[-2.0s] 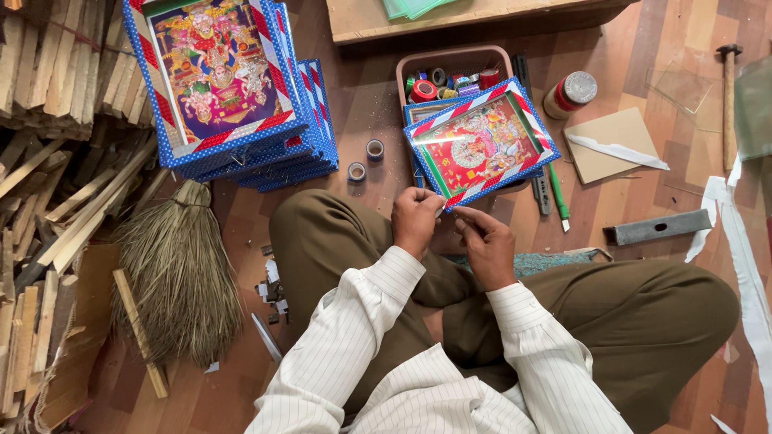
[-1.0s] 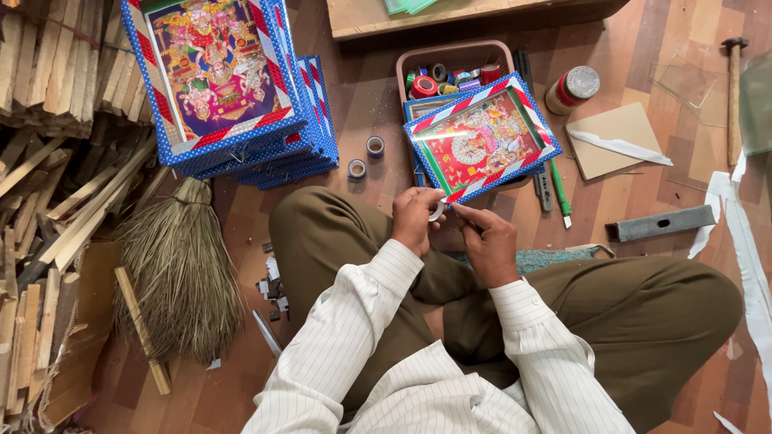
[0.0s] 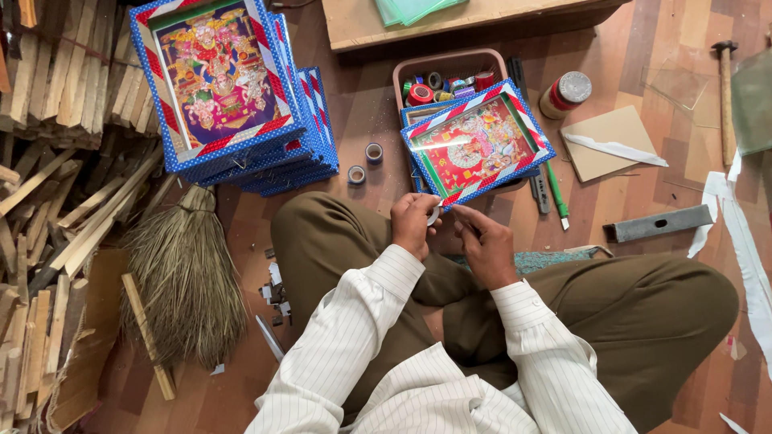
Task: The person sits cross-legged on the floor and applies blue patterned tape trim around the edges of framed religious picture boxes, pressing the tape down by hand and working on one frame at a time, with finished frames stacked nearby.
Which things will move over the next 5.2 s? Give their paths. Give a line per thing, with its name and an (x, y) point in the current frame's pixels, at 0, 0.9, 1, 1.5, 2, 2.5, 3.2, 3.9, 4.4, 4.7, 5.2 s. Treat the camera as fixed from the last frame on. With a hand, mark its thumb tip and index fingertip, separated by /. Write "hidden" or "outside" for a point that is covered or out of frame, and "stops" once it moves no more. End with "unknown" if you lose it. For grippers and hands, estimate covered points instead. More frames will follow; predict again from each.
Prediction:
red picture frame with striped trim: (478, 143) (478, 143) (479, 143) (477, 144) (477, 146) (460, 147) stops
red and silver tape roll: (432, 216) (434, 215) (434, 215) (423, 206) hidden hidden (439, 222) (457, 232) (452, 231) (437, 216) (430, 217)
left hand: (434, 196)/(432, 200) (435, 196)/(435, 200) (435, 196)/(434, 199) (424, 188)/(425, 190) (416, 125)/(405, 132) (415, 148)/(406, 153) (436, 211)/(434, 192) (483, 249)/(452, 186) (473, 227)/(458, 224) (462, 212)/(439, 221) (451, 213)/(435, 211)
right hand: (458, 224)/(454, 206) (459, 222)/(454, 205) (460, 223)/(455, 205) (462, 227)/(454, 203) (502, 205)/(505, 202) (458, 200)/(458, 199) (523, 170)/(531, 164) (482, 230)/(471, 222) (482, 222)/(479, 222) (515, 192)/(517, 193) (525, 185)/(528, 188)

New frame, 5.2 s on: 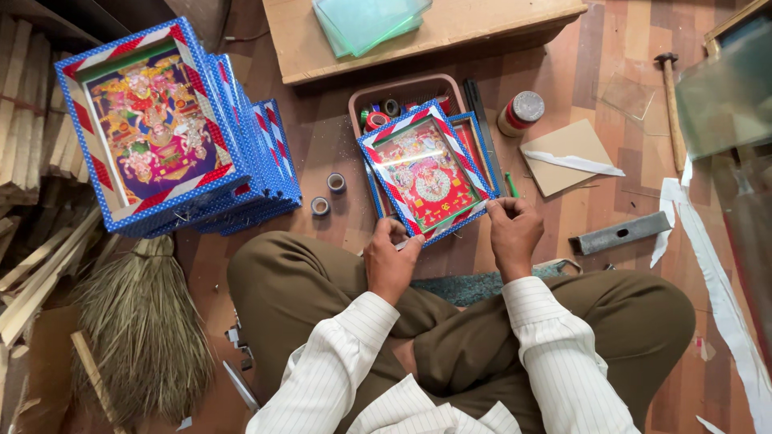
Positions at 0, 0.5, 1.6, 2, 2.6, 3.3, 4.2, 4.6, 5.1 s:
right hand: (491, 202)/(495, 204) (493, 203)/(496, 205) (490, 198)/(493, 193) (459, 213)/(481, 203) (488, 192)/(496, 192) (476, 209)/(481, 217) (440, 243)/(436, 237) stops

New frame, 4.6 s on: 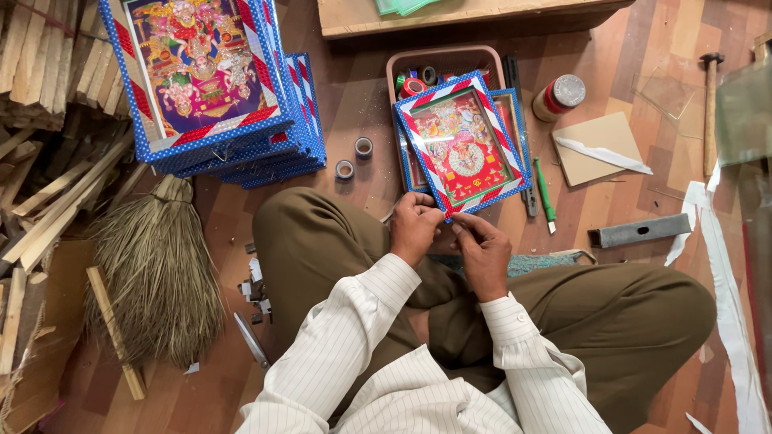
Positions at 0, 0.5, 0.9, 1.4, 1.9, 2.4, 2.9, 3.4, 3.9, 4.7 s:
red picture frame with striped trim: (462, 145) (461, 145) (461, 144) (459, 147) (467, 146) (484, 86) (218, 40) (192, 51) stops
red and silver tape roll: hidden hidden (432, 222) (439, 214) (445, 206) (451, 197) (447, 193) (443, 190) (411, 208) (411, 217)
left hand: (439, 211)/(433, 202) (439, 211)/(432, 202) (436, 208)/(433, 204) (451, 209)/(440, 220) (458, 206)/(451, 215) (442, 163)/(458, 181) (441, 154)/(446, 162) (435, 177)/(430, 172) (396, 170)/(413, 188) (407, 202)/(417, 173)
right hand: (457, 225)/(453, 215) (456, 224)/(453, 215) (458, 226)/(453, 214) (533, 214)/(539, 209) (515, 188)/(499, 189) (519, 131)/(516, 125) (282, 80)/(280, 81) (457, 169)/(451, 158) (513, 170)/(513, 162) (456, 202)/(447, 192)

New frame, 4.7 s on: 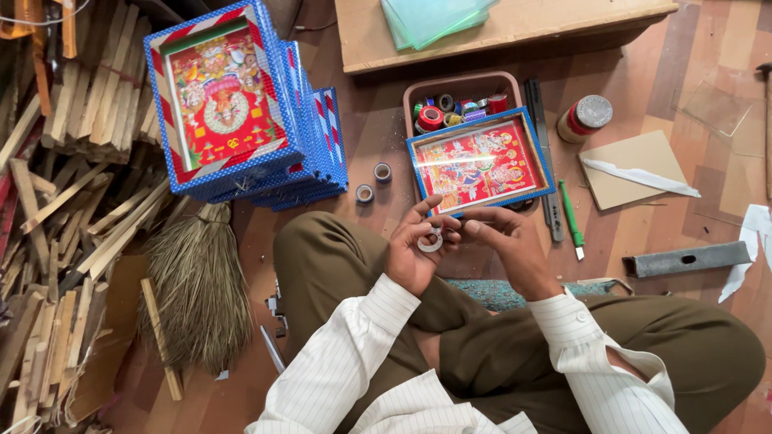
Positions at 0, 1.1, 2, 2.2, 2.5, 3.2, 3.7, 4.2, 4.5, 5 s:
red and silver tape roll: (429, 240) (453, 232) (464, 222) (461, 218) (476, 261) (428, 194) (376, 135) stops
left hand: (425, 225)/(437, 197) (467, 237)/(457, 225) (466, 230)/(467, 224) (465, 228)/(466, 222) (479, 264)/(473, 259) (449, 198)/(438, 184) (374, 140)/(373, 134) (457, 116)/(462, 111) (454, 114)/(458, 113) (414, 170)/(416, 162)
right hand: (474, 226)/(466, 215) (475, 223)/(472, 222) (560, 184)/(540, 187) (551, 187)/(534, 193) (515, 219)/(519, 211) (543, 216)/(543, 211) (573, 170)/(577, 167) (579, 167)/(573, 162) (573, 169)/(571, 162) (555, 161)/(550, 162)

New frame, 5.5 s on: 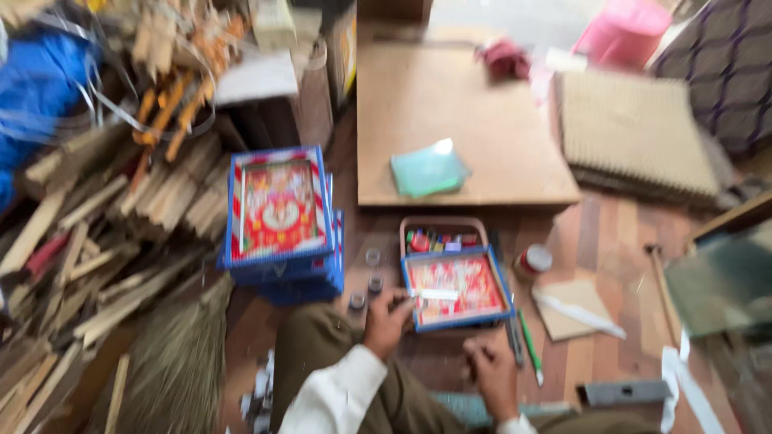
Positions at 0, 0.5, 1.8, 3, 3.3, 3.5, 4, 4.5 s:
shiny green tape roll: (411, 297) (421, 301) (415, 306) (428, 313) (435, 322) (447, 332) (446, 340) (448, 351)
left hand: (413, 303)/(411, 298) (416, 303)/(416, 298) (407, 305)/(409, 301) (418, 316)/(421, 309) (427, 327)/(430, 318) (433, 336)/(440, 325) (431, 335)/(439, 332) (441, 345)/(445, 338)
right hand: (469, 343)/(465, 349) (442, 352)/(442, 347) (435, 350)/(433, 346) (431, 367)/(433, 364) (444, 351)/(441, 347) (461, 344)/(464, 324) (462, 342)/(449, 339) (458, 349)/(451, 352)

